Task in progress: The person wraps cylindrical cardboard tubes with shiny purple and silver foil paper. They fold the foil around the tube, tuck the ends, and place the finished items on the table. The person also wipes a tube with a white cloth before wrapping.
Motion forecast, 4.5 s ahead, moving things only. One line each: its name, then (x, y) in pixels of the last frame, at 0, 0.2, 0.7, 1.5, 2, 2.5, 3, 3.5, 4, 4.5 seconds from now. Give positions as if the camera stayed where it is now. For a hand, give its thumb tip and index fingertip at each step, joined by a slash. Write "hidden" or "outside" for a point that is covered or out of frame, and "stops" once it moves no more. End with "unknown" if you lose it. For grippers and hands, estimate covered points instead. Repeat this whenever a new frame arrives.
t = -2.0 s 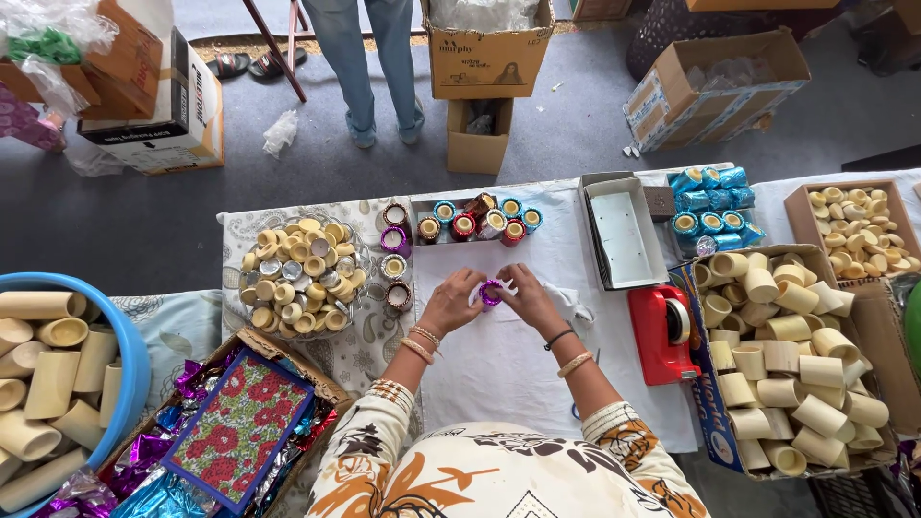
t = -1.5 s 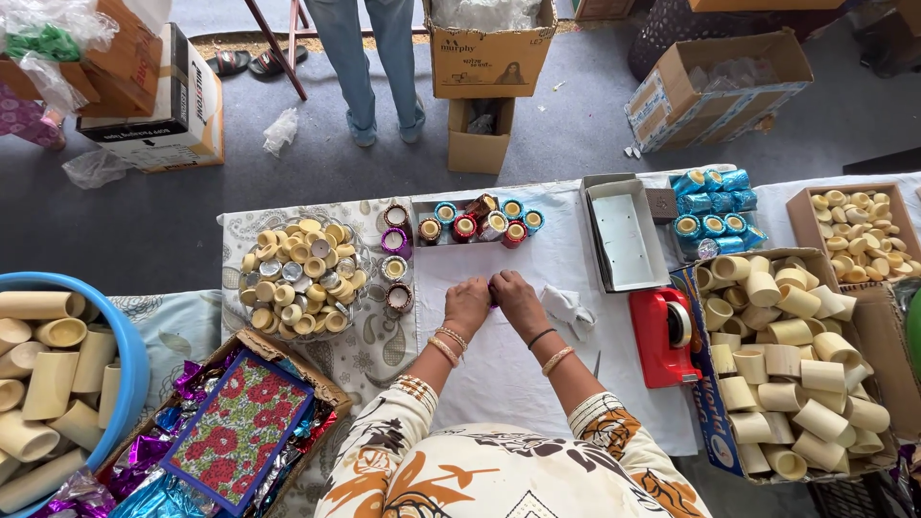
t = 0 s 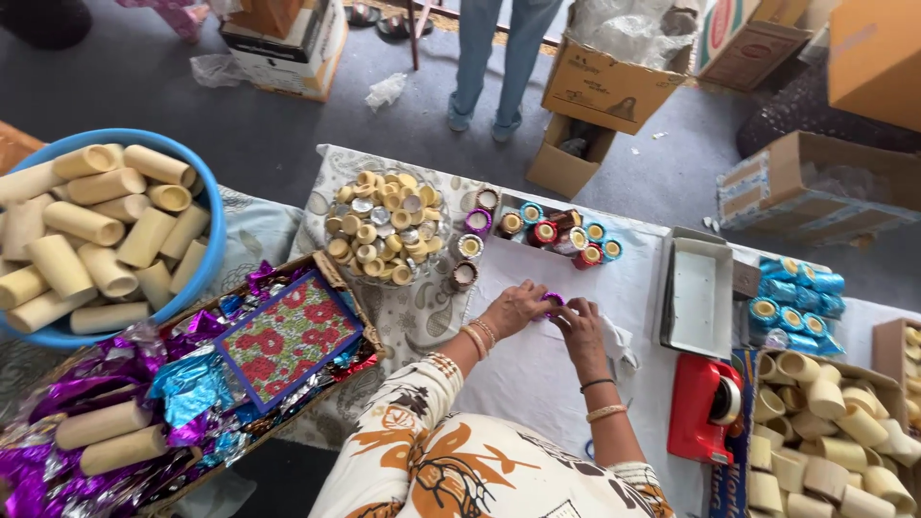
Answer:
small round cap insert: hidden hidden hidden hidden hidden (466, 254) (542, 302) (543, 304) (543, 302) hidden
left hand: (539, 307)/(554, 303) (542, 310)/(553, 305) (547, 314)/(551, 297) (421, 211)/(416, 199) (427, 237)/(430, 225) (469, 270)/(465, 257) (543, 316)/(548, 285) (546, 316)/(556, 287) (538, 307)/(546, 293) (542, 301)/(545, 287)
right hand: (552, 319)/(552, 311) (553, 321)/(555, 313) (552, 321)/(555, 310) (603, 382)/(615, 366) (604, 380)/(619, 363) (605, 372)/(619, 358) (561, 321)/(561, 313) (551, 309)/(557, 309) (548, 307)/(555, 305) (545, 307)/(554, 302)

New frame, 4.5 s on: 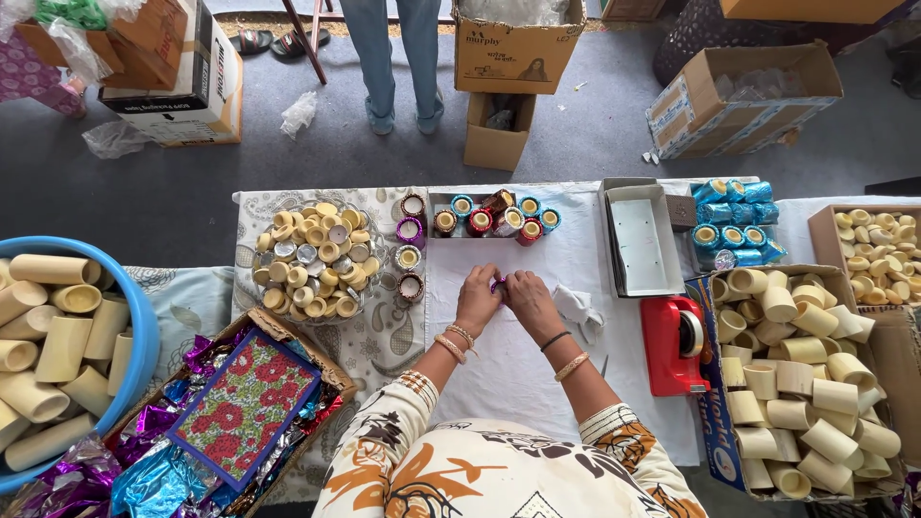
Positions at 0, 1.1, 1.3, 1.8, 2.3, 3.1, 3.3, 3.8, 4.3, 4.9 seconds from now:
purple foil-wrapped tube: (498, 289) (501, 294) (502, 295) (503, 295) (501, 295) (501, 304) (502, 305) (453, 285) (443, 263) (442, 260)
small round cap insert: hidden (503, 293) (502, 293) (502, 294) (502, 294) (503, 301) (505, 300) (453, 280) (444, 259) (443, 255)
left hand: (498, 289)/(496, 275) (498, 310)/(493, 277) (509, 309)/(499, 272) (508, 307)/(502, 277) (491, 296)/(492, 274) (510, 325)/(490, 288) (508, 316)/(493, 292) (466, 290)/(442, 274) (455, 269)/(429, 258) (477, 300)/(465, 283)
right hand: (503, 293)/(510, 286) (516, 286)/(513, 281) (510, 283)/(507, 277) (506, 285)/(506, 280) (509, 303)/(513, 278) (517, 338)/(521, 324) stops

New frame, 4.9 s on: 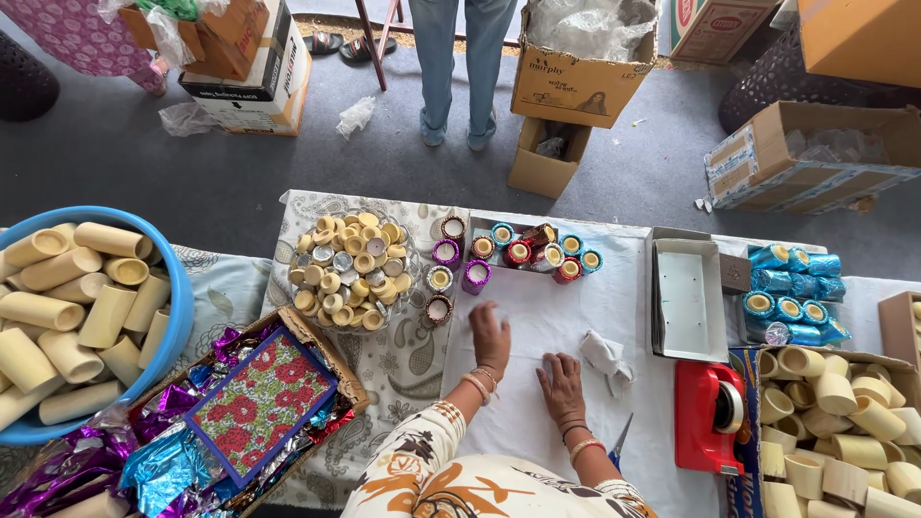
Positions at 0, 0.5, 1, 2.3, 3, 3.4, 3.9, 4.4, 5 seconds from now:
white wiping cloth: (606, 358) (606, 358) (606, 358) (606, 358) (592, 352) (571, 398) (573, 385) (486, 406) (544, 397)
plain cardboard tube: hidden hidden hidden hidden hidden (93, 340) (200, 309) (477, 362) (517, 384)
left hand: (504, 321)/(495, 302) (493, 296)/(493, 280) (494, 289)/(494, 280) (436, 366)/(435, 369) (154, 322)/(99, 316) (157, 313)/(116, 309) (211, 310)/(176, 302) (489, 370)/(482, 341) (527, 348)/(508, 339)
right hand: (539, 368)/(545, 354) (541, 368)/(547, 355) (543, 368)/(548, 355) (674, 407)/(681, 393) (604, 350)/(608, 338) (579, 390)/(585, 380) (585, 360)/(583, 356) (473, 394)/(486, 346) (501, 393)/(514, 354)

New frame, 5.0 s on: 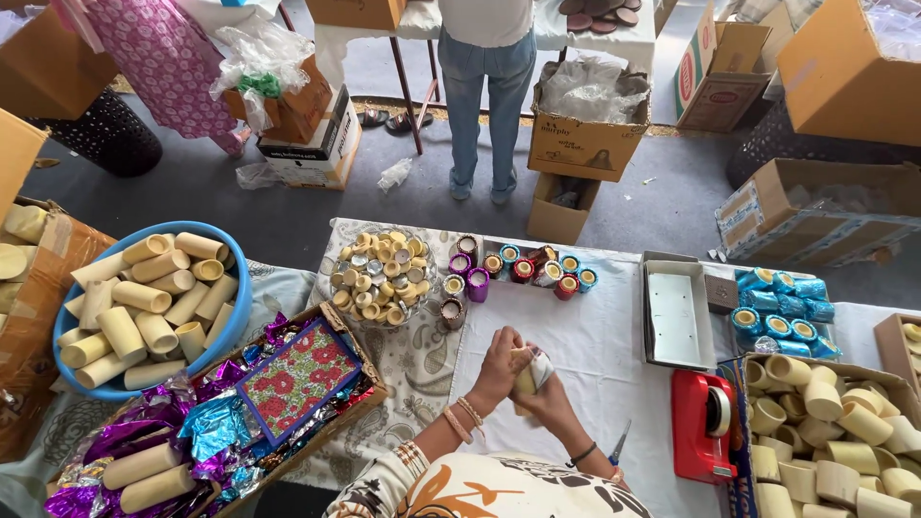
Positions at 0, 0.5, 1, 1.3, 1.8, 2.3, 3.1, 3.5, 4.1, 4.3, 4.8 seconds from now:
white wiping cloth: (538, 368) (549, 377) (542, 384) (528, 395) (546, 368) (520, 361) (535, 355) (534, 365) (529, 344) (546, 340) (563, 354)
plain cardboard tube: (524, 386) (519, 385) (519, 383) (508, 355) (514, 352) (495, 347) (506, 334) (512, 332) (507, 328) (518, 334) (537, 345)
left hand: (533, 351)/(517, 344) (536, 383)/(526, 354) (524, 403)/(522, 366) (517, 378)/(513, 343) (528, 375)/(518, 337) (486, 330)/(480, 334) (494, 313)/(480, 315) (493, 312)/(483, 315) (500, 316)/(491, 319) (504, 311)/(493, 313) (532, 367)/(534, 334)
right hand: (509, 391)/(523, 359) (553, 364)/(553, 360) (541, 382)/(540, 380) (543, 404)/(538, 390) (551, 372)/(552, 365) (521, 382)/(516, 364) (532, 368)/(531, 355) (538, 351)/(535, 344) (541, 361)/(522, 339) (542, 347)/(541, 330) (560, 346)/(551, 330)

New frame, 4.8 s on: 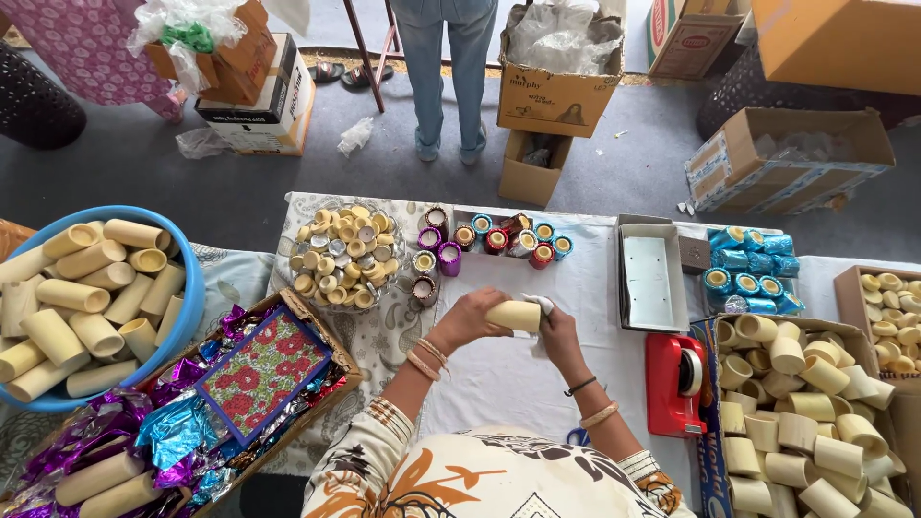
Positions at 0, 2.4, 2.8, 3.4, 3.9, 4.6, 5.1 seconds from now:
white wiping cloth: (540, 322) (562, 337) stops
plain cardboard tube: (514, 315) (491, 310) stops
left hand: (510, 337)/(510, 304) (123, 436)/(105, 435) (84, 434)/(24, 430) (91, 442)/(78, 427) (78, 449)/(80, 438) (55, 498)/(22, 509) (34, 486)/(16, 493)

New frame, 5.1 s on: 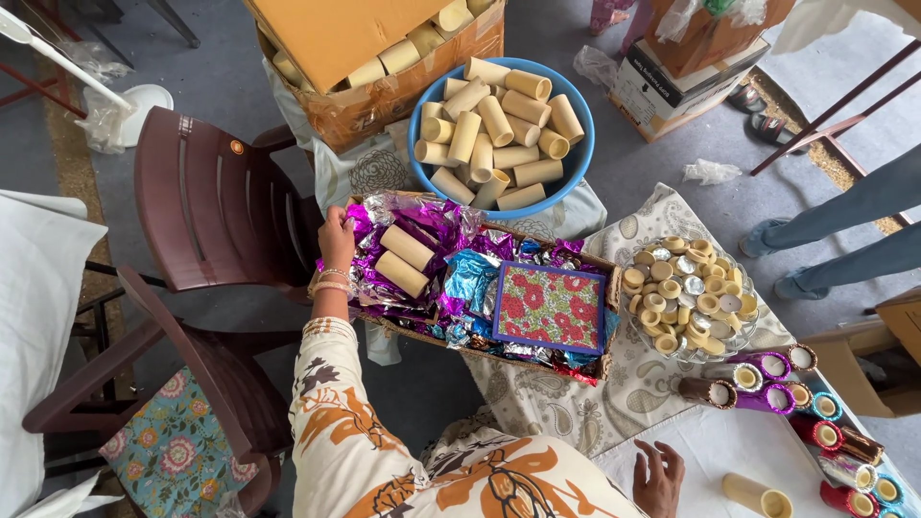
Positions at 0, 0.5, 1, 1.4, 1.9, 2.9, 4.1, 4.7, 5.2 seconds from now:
purple and silver foil sheet: hidden (422, 216) (497, 215) (679, 410) (711, 500) (667, 500) (642, 481) outside outside
left hand: (352, 219)/(344, 214) (410, 199)/(409, 192) (496, 190)/(492, 189) (684, 374)/(684, 375) (713, 488)/(745, 459) (620, 449)/(637, 445) (588, 468)/(609, 434) (599, 510)/(645, 513) outside
right hand: (639, 456)/(638, 439) (638, 459)/(638, 438) (644, 445)/(649, 436) (670, 450)/(695, 441) outside outside outside outside (730, 489)/(781, 478)

